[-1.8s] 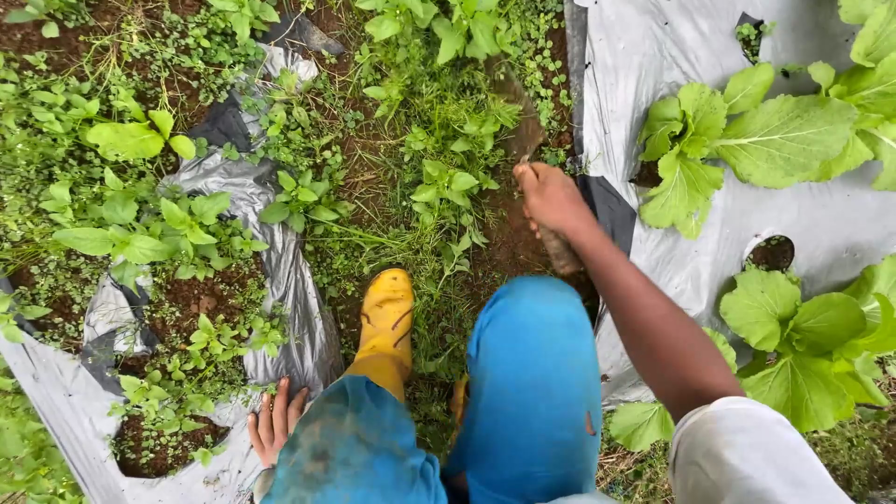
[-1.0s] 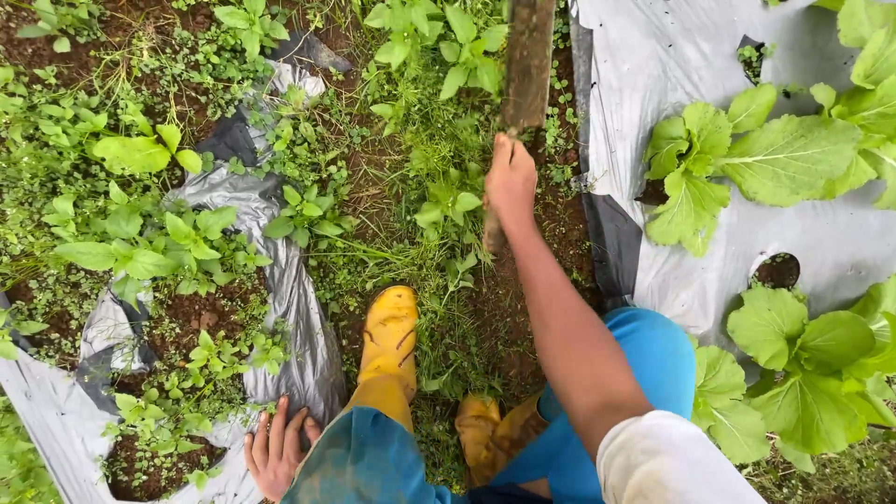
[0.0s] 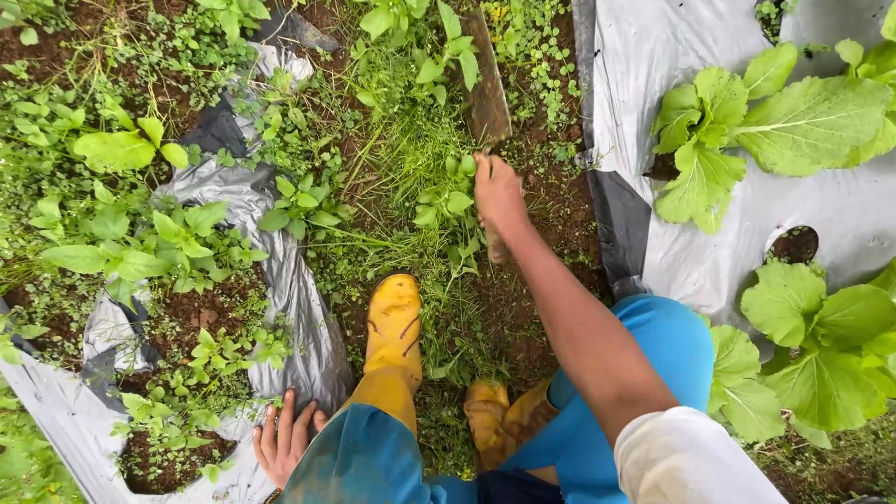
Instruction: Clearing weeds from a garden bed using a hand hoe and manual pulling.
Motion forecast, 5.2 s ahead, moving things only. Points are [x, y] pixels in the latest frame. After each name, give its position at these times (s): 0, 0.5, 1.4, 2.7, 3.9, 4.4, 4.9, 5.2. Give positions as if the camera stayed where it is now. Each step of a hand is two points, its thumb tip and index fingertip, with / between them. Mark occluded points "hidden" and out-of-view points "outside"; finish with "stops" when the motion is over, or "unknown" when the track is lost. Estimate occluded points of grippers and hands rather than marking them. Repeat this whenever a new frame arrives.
cleaver-shaped hand hoe with wooden handle: [486, 106] [512, 92] [444, 133] [476, 204] [468, 210] [503, 197] [509, 223] [467, 202]
clump of cut grass and weeds: [423, 174] [419, 168] [394, 187] [393, 199] [380, 192] [379, 204] stops
left hand: [314, 411]/[312, 404] [321, 411]/[314, 407] [312, 411]/[295, 411] [304, 411]/[294, 404] unknown
right hand: [483, 163]/[472, 180] [491, 151]/[478, 162] [452, 182]/[456, 205] [481, 247]/[474, 265] [466, 254]/[460, 272] [505, 246]/[494, 269] [496, 267]/[475, 284] [463, 248]/[453, 273]

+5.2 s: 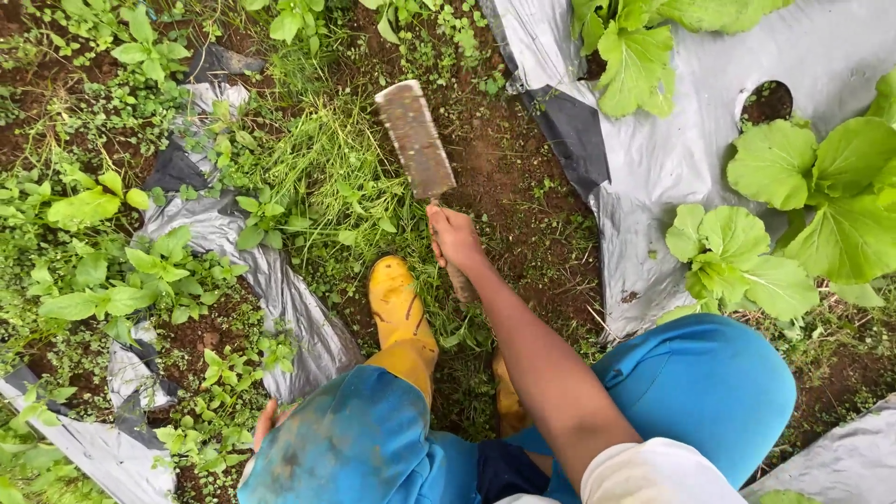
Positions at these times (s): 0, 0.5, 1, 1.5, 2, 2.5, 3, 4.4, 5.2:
cleaver-shaped hand hoe with wooden handle: [423, 160] [386, 128] stops
left hand: [290, 422]/[281, 410] [603, 323]/[593, 312] [607, 394]/[630, 383] [584, 438]/[614, 412] [583, 407]/[564, 373] [592, 449]/[630, 421] [574, 418]/[554, 380] [547, 448]/[561, 383] [547, 467]/[602, 441]
right hand: [434, 206]/[431, 233] [409, 159]/[424, 158] [406, 158]/[420, 160] [404, 159]/[419, 161] [403, 161]/[415, 167] [405, 159]/[421, 161] [405, 160]/[418, 161] [406, 161]/[421, 162] [409, 168]/[422, 170]

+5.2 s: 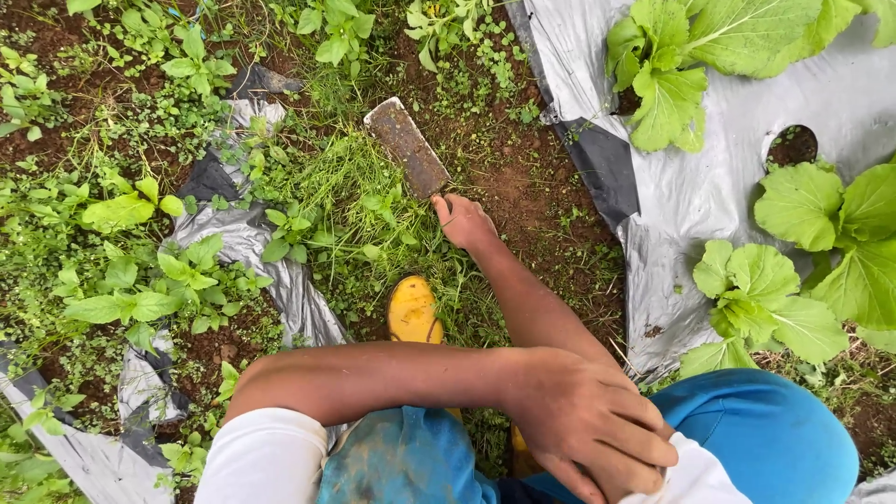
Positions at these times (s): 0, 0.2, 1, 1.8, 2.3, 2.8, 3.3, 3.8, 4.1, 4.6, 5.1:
cleaver-shaped hand hoe with wooden handle: [414, 160] [416, 166] [544, 112] [502, 96] [508, 69] [465, 104] [480, 134] [461, 121] [481, 129] [489, 122] [509, 80]
clump of cut grass and weeds: [364, 207] [364, 207] [387, 203] [391, 212] stops
left hand: outside/[654, 483] [576, 443]/[561, 395] [400, 234]/[363, 216] [394, 256]/[394, 240] [379, 272]/[368, 249] [380, 270]/[375, 247] [365, 260]/[362, 235] [371, 253]/[371, 233] [375, 250]/[377, 231] [378, 246]/[385, 231] [384, 253]/[391, 242]
right hand: [435, 194]/[445, 198] [435, 202]/[433, 207] [521, 173]/[508, 178] [490, 157]/[479, 168] [480, 122]/[478, 132] [468, 151]/[463, 172] [468, 180]/[452, 198] [466, 162]/[447, 182] [470, 174]/[450, 189] [475, 170]/[455, 184] [485, 127]/[477, 141]

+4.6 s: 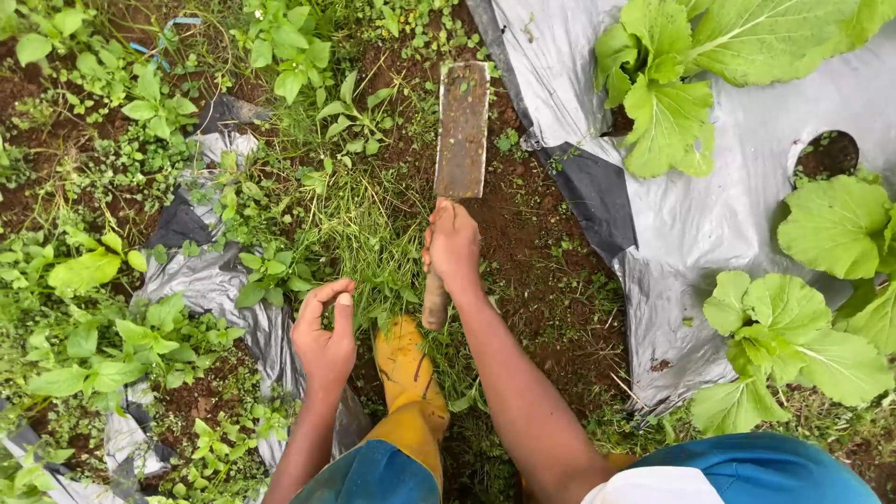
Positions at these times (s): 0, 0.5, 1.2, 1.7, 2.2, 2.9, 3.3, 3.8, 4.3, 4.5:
cleaver-shaped hand hoe with wooden handle: [461, 154] [481, 107] [447, 152] [431, 182] [459, 201] [490, 243] [508, 268] [490, 198] [467, 160] [460, 157]
left hand: [342, 297]/[348, 282] [351, 303]/[358, 291] [358, 312]/[363, 298] [342, 315]/[347, 303] [338, 316]/[344, 303] [354, 318]/[360, 308] [355, 318]/[361, 308] [388, 323]/[360, 283] [383, 377]/[344, 336] [381, 380]/[345, 341]
right hand: [448, 208]/[427, 223] [455, 161]/[451, 173] [430, 206]/[426, 222] [434, 227]/[422, 247] [452, 251]/[442, 269] [468, 288]/[454, 302] [482, 308]/[468, 321] [485, 249]/[471, 267] [453, 214]/[455, 225] [457, 209]/[448, 226]

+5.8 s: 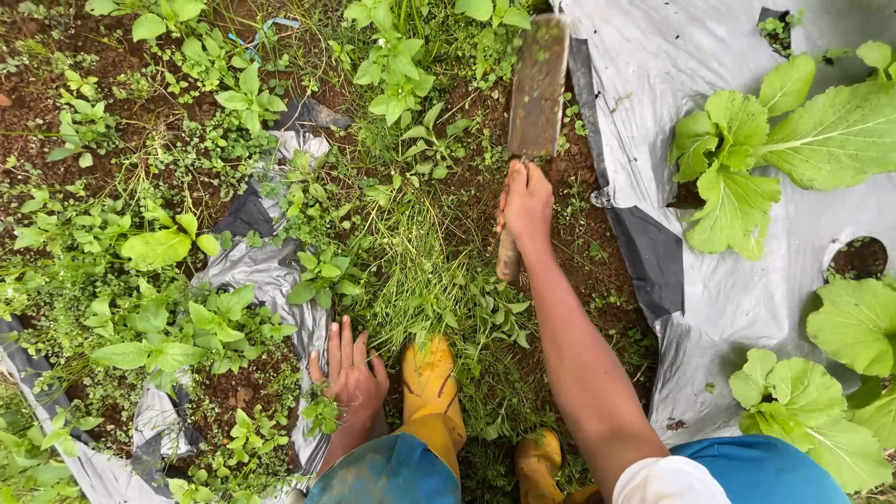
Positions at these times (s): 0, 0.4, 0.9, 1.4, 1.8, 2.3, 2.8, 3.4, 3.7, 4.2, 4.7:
cleaver-shaped hand hoe with wooden handle: [535, 112] [524, 108] [546, 86] [530, 67] [468, 134] [460, 159] [451, 170] [520, 142] [467, 213] [448, 215] [437, 198]
left hand: [367, 350]/[365, 330] [366, 350]/[368, 332] [371, 346]/[368, 330] [372, 347]/[371, 330] [370, 348]/[369, 330] [372, 351]/[370, 334] [372, 354]/[366, 332] [392, 342]/[364, 316] [430, 334]/[390, 295] [407, 347]/[416, 342] [387, 349]/[356, 323]
right hand: [519, 172]/[507, 184] [516, 169]/[506, 183] [530, 144]/[520, 161] [528, 121]/[521, 143] [468, 175]/[464, 196] [457, 197]/[460, 210] [444, 218]/[454, 220] [496, 209]/[491, 216] [463, 266]/[463, 282] [460, 256]/[460, 275] [453, 242]/[460, 244]

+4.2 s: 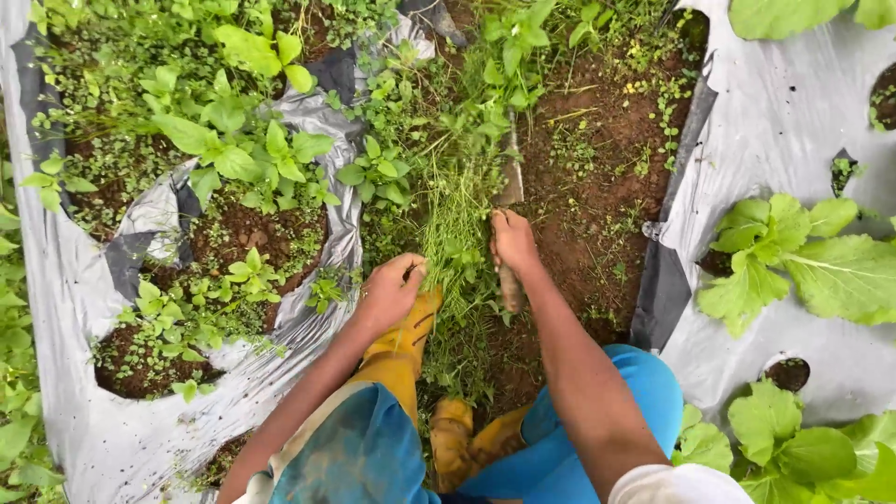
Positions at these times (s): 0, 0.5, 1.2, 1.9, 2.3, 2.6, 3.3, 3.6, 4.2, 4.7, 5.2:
cleaver-shaped hand hoe with wooden handle: [510, 174] [499, 154] [520, 148] [558, 187] [506, 204] [504, 198] [522, 195] [544, 207] [513, 194] [492, 164] [370, 184]
clump of cut grass and weeds: [456, 210] [451, 209] [453, 233] stops
left hand: [423, 270]/[431, 269] [411, 262]/[392, 225] [432, 277]/[406, 233] [398, 271]/[407, 279] [407, 281]/[416, 289] [396, 279]/[399, 261] [426, 287]/[402, 252] [431, 289]/[408, 239] [441, 267]/[439, 240] [405, 277]/[404, 257] [288, 343]/[295, 341]
right hand: [499, 215]/[490, 231] [495, 201]/[494, 206] [518, 192]/[511, 210] [534, 229]/[518, 239] [502, 245]/[496, 260] [500, 241]/[491, 256] [513, 241]/[501, 252] [526, 255]/[514, 264] [503, 238]/[498, 248] [481, 227]/[481, 241] [388, 231]/[375, 252]

